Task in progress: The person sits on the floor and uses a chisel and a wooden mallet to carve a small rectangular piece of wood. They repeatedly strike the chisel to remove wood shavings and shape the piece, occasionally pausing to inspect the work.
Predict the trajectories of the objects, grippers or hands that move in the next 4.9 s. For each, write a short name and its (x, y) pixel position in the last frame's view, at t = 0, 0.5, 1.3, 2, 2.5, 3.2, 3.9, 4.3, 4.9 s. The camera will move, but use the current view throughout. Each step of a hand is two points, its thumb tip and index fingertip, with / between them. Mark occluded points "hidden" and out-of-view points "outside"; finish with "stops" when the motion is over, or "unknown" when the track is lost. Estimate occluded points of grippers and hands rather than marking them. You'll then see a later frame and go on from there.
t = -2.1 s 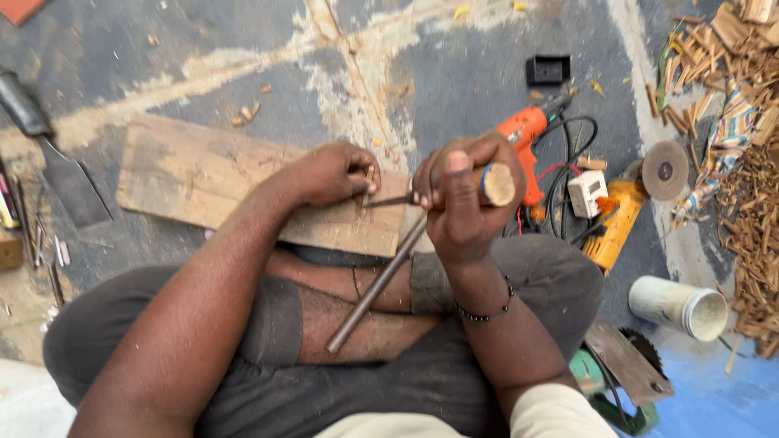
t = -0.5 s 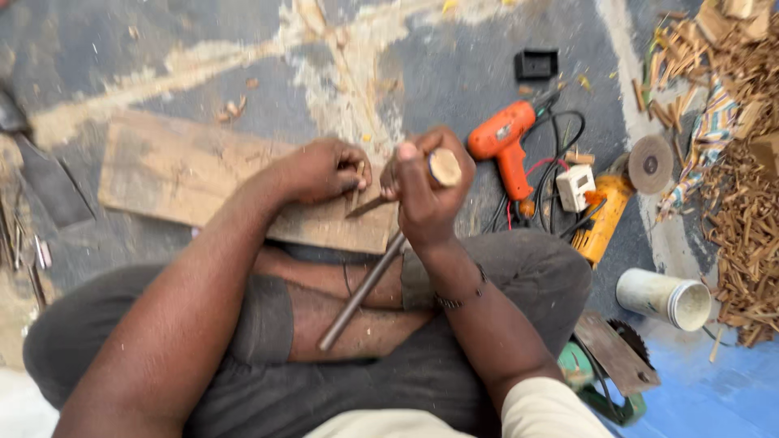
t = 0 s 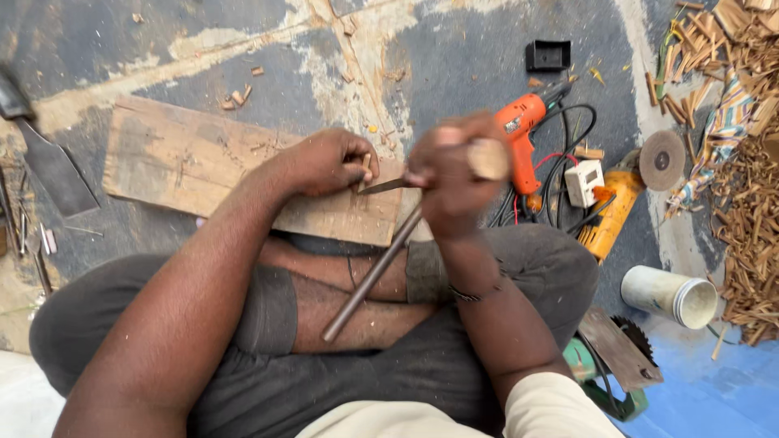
wooden-handled chisel: (436, 173) (454, 175) (417, 178) (435, 171) (428, 172) (444, 175) (424, 179) (439, 178) (439, 180)
right hand: (435, 133)/(442, 147) (472, 134)/(479, 151) (424, 133)/(434, 146) (444, 137)/(451, 153) (439, 122)/(445, 144) (453, 139)/(459, 150) (442, 144)/(448, 155) (448, 148)/(452, 157) (463, 138)/(465, 160)

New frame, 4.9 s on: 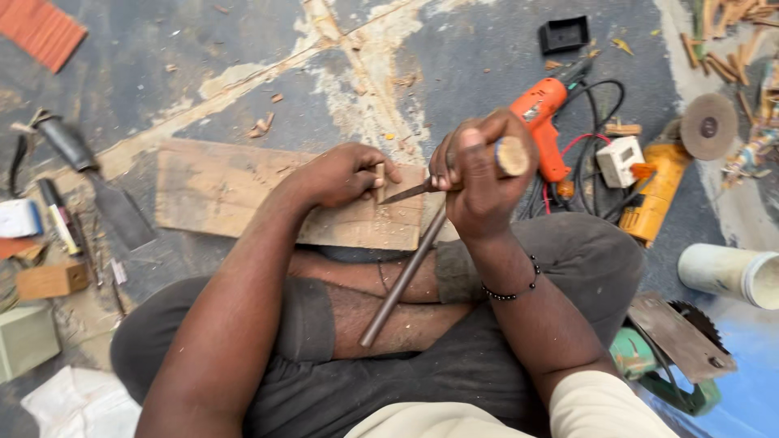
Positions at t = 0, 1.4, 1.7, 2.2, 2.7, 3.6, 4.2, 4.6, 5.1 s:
wooden-handled chisel: (458, 176) (423, 180) (424, 174) (411, 169) (440, 173) (451, 164) (444, 164) (438, 169) (449, 160)
small rectangular wood piece: (380, 183) (382, 179) (383, 174) (387, 179) (412, 152) (398, 168) stops
left hand: (377, 179)/(393, 180) (381, 179)/(391, 175) (380, 174)/(386, 174) (393, 180)/(385, 187) (407, 161)/(405, 154) (393, 172)/(394, 170) stops
right hand: (477, 129)/(484, 151) (429, 134)/(440, 151) (425, 137)/(437, 156) (400, 119)/(409, 138) (407, 162)/(422, 170) (414, 150)/(425, 160) (416, 148)/(420, 161) stops

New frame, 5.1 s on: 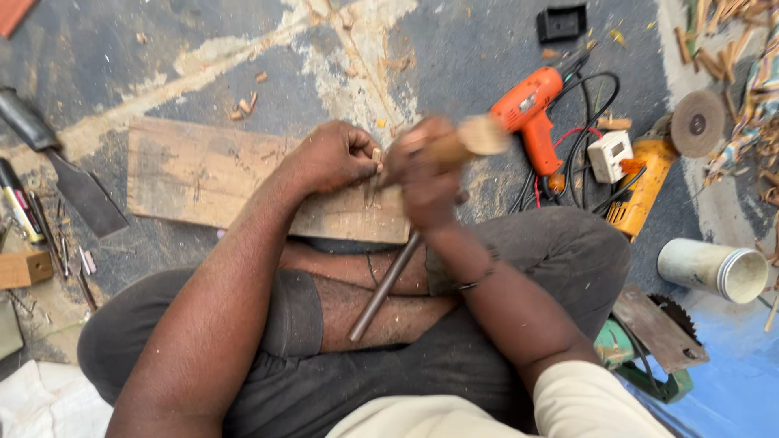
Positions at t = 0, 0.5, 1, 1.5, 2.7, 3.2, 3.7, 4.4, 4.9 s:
wooden-handled chisel: (438, 155) (462, 147) (428, 166) (420, 163) (421, 164) (433, 166) (433, 155) (421, 163) (422, 163)
left hand: (374, 167)/(371, 167) (372, 170)/(370, 169) (376, 167)/(373, 163) (375, 165)/(374, 162) (375, 167)/(374, 165) (374, 170)/(383, 149) (388, 168)/(380, 162) (380, 159)/(371, 157) (382, 167)/(363, 167)
right hand: (404, 139)/(406, 157) (431, 135)/(430, 141) (407, 142)/(411, 152) (400, 152)/(406, 167) (403, 146)/(405, 162) (406, 144)/(411, 164) (409, 141)/(417, 138) (393, 141)/(403, 153) (401, 153)/(405, 164)

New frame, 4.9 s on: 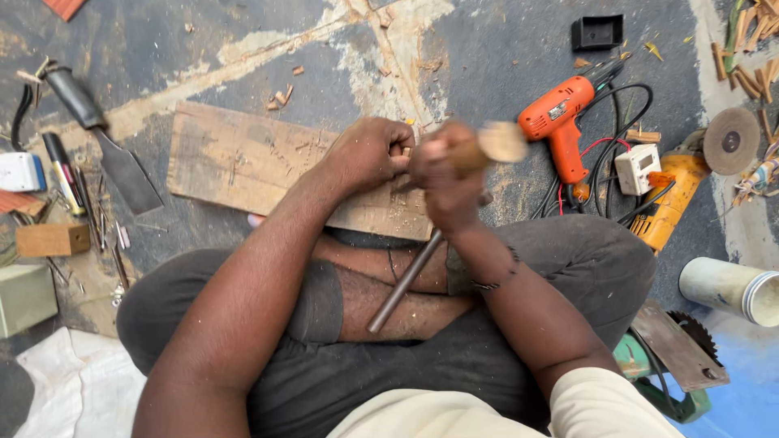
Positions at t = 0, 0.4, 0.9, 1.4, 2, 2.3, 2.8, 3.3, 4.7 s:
wooden-handled chisel: (458, 159) (458, 159) (456, 151) (493, 159) (494, 152) (494, 153) (459, 151) (475, 152) (487, 153)
small rectangular wood piece: (405, 157) (404, 159) (399, 165) (398, 166) (397, 165) (397, 165) (400, 162) (399, 169) (393, 169)
right hand: (438, 148)/(440, 159) (434, 136)/(436, 151) (442, 138)/(440, 152) (457, 142)/(459, 152) (453, 142)/(455, 150) (456, 140)/(455, 151) (433, 131)/(437, 149) (455, 139)/(452, 151) (453, 140)/(452, 154)

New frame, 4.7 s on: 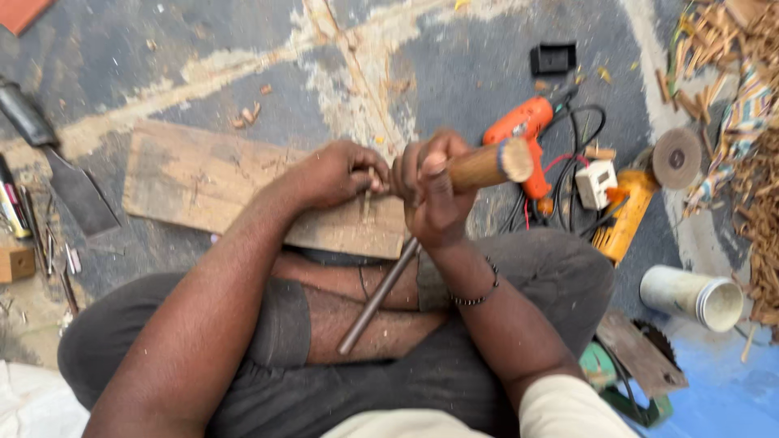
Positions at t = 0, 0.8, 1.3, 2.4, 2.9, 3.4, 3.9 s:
wooden-handled chisel: (458, 173) (435, 178) (435, 171) (459, 177) (427, 184) (434, 187) (425, 184)
right hand: (425, 161)/(424, 173) (410, 158)/(412, 171) (416, 159)/(418, 167) (421, 164)/(424, 174) (399, 162)/(405, 175) (415, 172)/(418, 185) (401, 166)/(408, 181)

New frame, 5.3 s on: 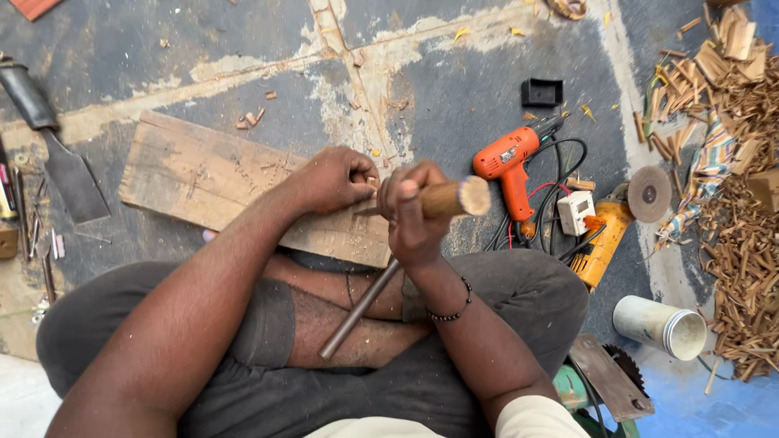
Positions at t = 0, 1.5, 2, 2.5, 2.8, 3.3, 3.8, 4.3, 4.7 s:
wooden-handled chisel: (428, 202) (436, 196) (426, 198) (418, 197) (412, 196) (448, 193) (438, 185) (409, 192) (405, 274)
small rectangular wood piece: (371, 186) (367, 192) (371, 195) (370, 191) (365, 194) (364, 189) (365, 186) (369, 185) (358, 203)
left hand: (370, 193)/(365, 191) (362, 200)/(371, 196) (372, 194)/(374, 193) (369, 194)/(372, 192) (368, 193)/(372, 191) (368, 192)/(372, 190) (366, 189)/(372, 189) (370, 185)/(371, 183) (352, 194)/(350, 190)
right hand: (401, 189)/(401, 196) (411, 184)/(410, 196) (397, 179)/(399, 187) (397, 180)/(401, 193) (394, 178)/(397, 189) (422, 172)/(420, 185) (417, 162)/(416, 174) (388, 170)/(392, 181) (371, 273)/(387, 262)

